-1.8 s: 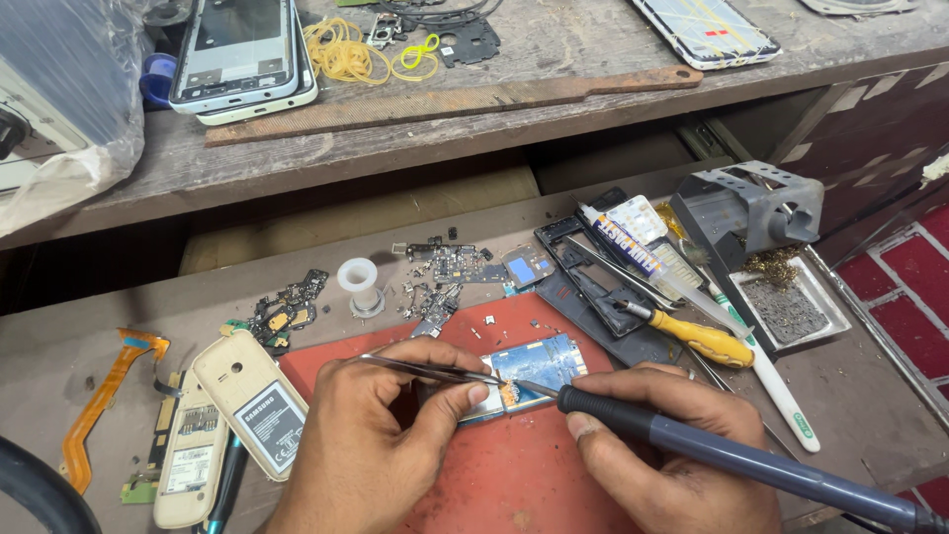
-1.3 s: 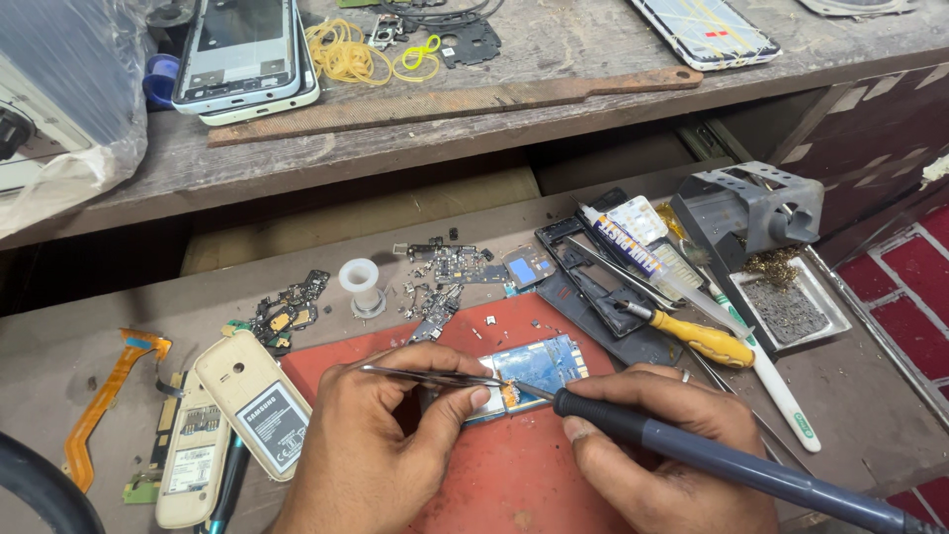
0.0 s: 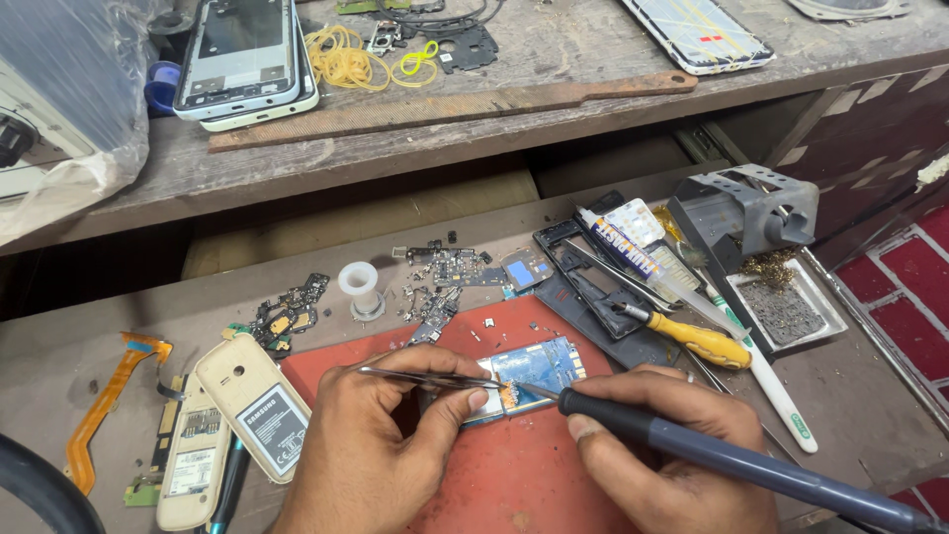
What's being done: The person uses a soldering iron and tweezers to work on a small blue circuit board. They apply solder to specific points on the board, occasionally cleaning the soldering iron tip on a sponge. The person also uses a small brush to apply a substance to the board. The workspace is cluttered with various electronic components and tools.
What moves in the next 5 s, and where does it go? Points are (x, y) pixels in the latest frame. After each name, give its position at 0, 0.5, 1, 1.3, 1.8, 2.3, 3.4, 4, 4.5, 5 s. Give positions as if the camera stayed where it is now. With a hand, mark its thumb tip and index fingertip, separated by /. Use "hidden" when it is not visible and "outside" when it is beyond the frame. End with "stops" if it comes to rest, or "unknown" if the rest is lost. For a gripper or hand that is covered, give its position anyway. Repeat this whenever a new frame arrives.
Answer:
blue-gray soldering iron: (718, 455) (760, 435) (831, 412) (884, 398) outside outside outside (941, 337) outside outside
dark metal tweezers: (430, 377) (417, 361) (454, 360) (527, 304) (816, 169) (815, 188) (802, 186) stops
left hand: (465, 403)/(467, 384) (468, 381)/(469, 371) (507, 398)/(498, 379) (570, 344)/(565, 333) (823, 203)/(827, 181) (791, 210)/(794, 187) (781, 213)/(781, 180) (778, 213)/(781, 180) (783, 212)/(789, 182) (785, 213)/(790, 183)
right hand: (583, 429)/(582, 396) (640, 409)/(633, 377) (726, 380)/(695, 355) (820, 387)/(764, 359) outside (870, 294)/(878, 268) (858, 272)/(865, 252) (840, 281)/(845, 264) (874, 279)/(857, 263) (842, 295)/(839, 285)

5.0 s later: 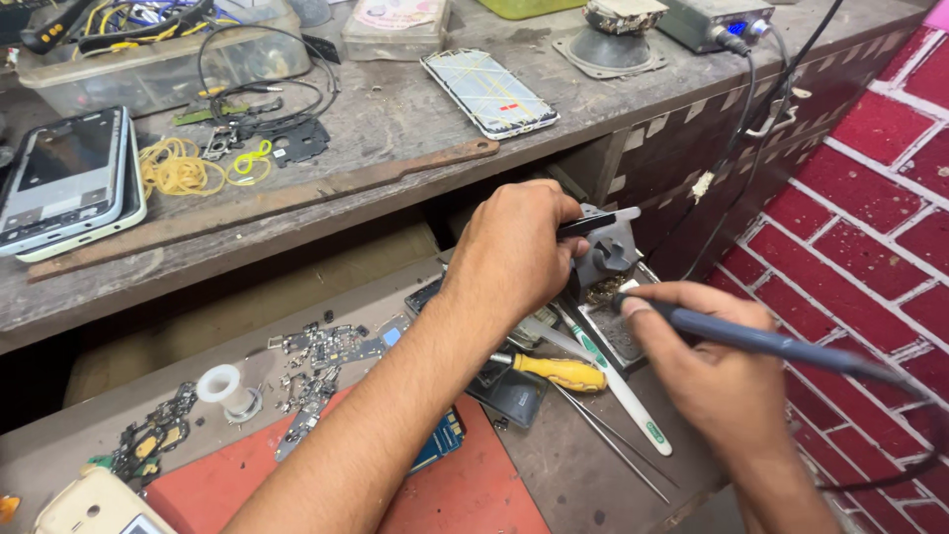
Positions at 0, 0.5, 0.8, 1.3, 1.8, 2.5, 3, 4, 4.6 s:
blue-gray soldering iron: (727, 332) (723, 329) (728, 329) (804, 339) (683, 407) (622, 453) (650, 442) (640, 439) (623, 439)
dark metal tweezers: (589, 224) (586, 223) (587, 224) (580, 233) (404, 340) (394, 422) (371, 409) (324, 501) (335, 511)
blue circuit board with attached display: (442, 439) (442, 439) (442, 439) (442, 439) (442, 439) (417, 436) (392, 417) (410, 469) (398, 464)
left hand: (579, 245)/(579, 220) (578, 249)/(576, 219) (580, 246)/(578, 221) (575, 248)/(582, 228) (393, 361)/(418, 332) (396, 490)/(384, 431) (394, 414)/(379, 350) (348, 526)/(318, 468) (353, 526)/(341, 435)
right hand: (635, 308)/(636, 298) (642, 296)/(648, 281) (642, 294)/(645, 277) (752, 307)/(727, 310) (627, 381)/(595, 372) (547, 423)/(530, 401) (595, 406)/(568, 383) (590, 409)/(564, 390) (575, 413)/(553, 393)

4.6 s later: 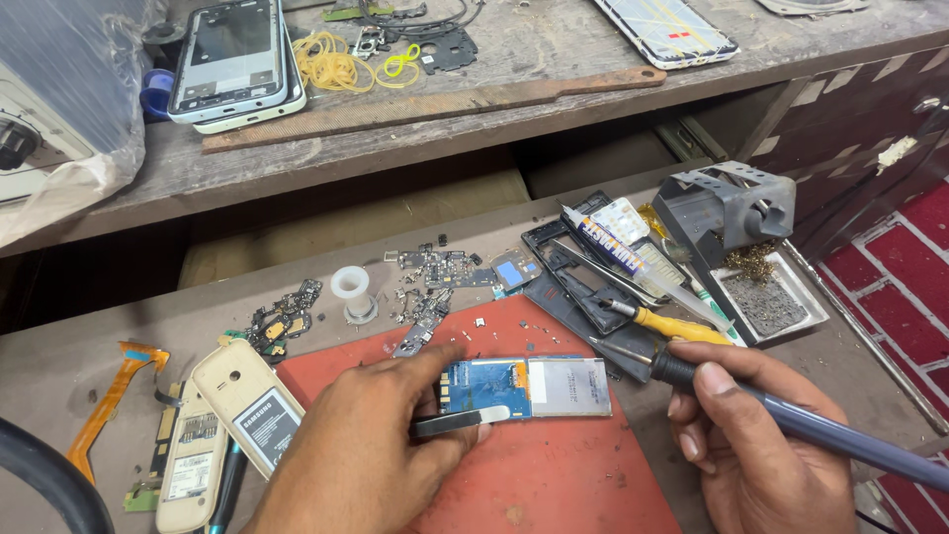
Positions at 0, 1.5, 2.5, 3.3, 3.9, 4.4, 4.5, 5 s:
blue-gray soldering iron: (771, 411) (776, 416) (730, 420) (592, 417) (628, 401) (583, 417) (569, 418) (562, 416)
dark metal tweezers: (452, 421) (451, 293) (449, 366) (454, 388) (438, 365) (404, 347) (409, 351) (414, 349)
blue circuit board with attached display: (525, 389) (501, 396) stops
tiny metal component with wires: hidden hidden hidden (491, 365) (505, 365) (461, 364) (461, 367) (461, 376)
left hand: (471, 438)/(460, 353) (396, 292)/(398, 298) (432, 369)/(453, 329) (461, 395)/(458, 361) (490, 378)/(495, 364) (440, 367)/(454, 340) (439, 377)/(457, 358) (448, 372)/(459, 351)
right hand: (716, 375)/(685, 352) (705, 376)/(672, 354) (638, 387)/(619, 341) (497, 417)/(509, 332) (521, 387)/(525, 337) (502, 430)/(506, 343) (494, 453)/(488, 348) (504, 437)/(492, 351)

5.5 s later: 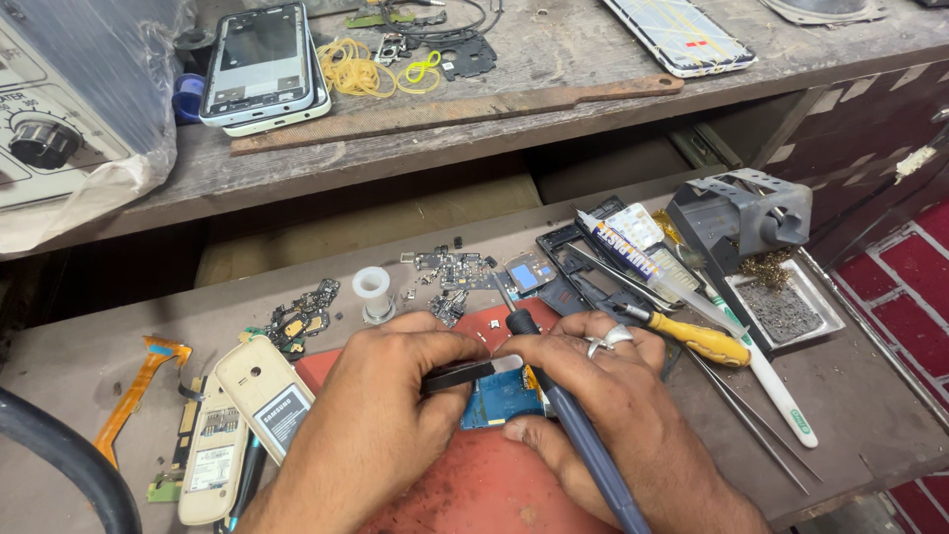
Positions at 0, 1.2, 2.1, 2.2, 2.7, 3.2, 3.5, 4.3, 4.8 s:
blue-gray soldering iron: (574, 420) (581, 414) (581, 415) (582, 415) (583, 416) (586, 416) (586, 416) (589, 415) (694, 392)
dark metal tweezers: (466, 372) (446, 369) (445, 393) (445, 392) (442, 389) (444, 393) stops
blue circuit board with attached display: (517, 395) (524, 389) (521, 392) (522, 392) (523, 392) (524, 392) (524, 392) (526, 392) (543, 385)
right hand: (518, 434)/(516, 354) (514, 433)/(510, 349) (525, 434)/(520, 357) (524, 437)/(520, 358) (527, 438)/(521, 359) (523, 439)/(521, 354) (520, 438)/(518, 352) (520, 438)/(524, 352) (659, 366)/(623, 290)

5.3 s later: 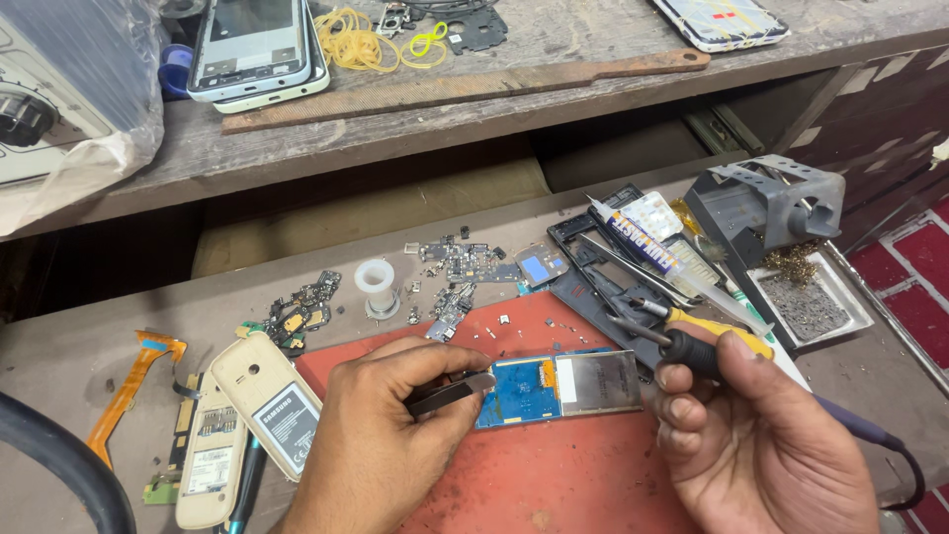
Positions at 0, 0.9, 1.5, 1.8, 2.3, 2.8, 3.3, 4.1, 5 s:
blue-gray soldering iron: (749, 378) (638, 466) (635, 467) (634, 467) (643, 465) (639, 464) (640, 464) (638, 465) (623, 461)
right hand: (745, 352)/(681, 332) (564, 447)/(565, 404) (563, 449)/(562, 408) (560, 449)/(562, 405) (570, 446)/(571, 402) (566, 445)/(567, 401) (567, 446)/(571, 403) (567, 450)/(569, 403) (555, 445)/(558, 390)

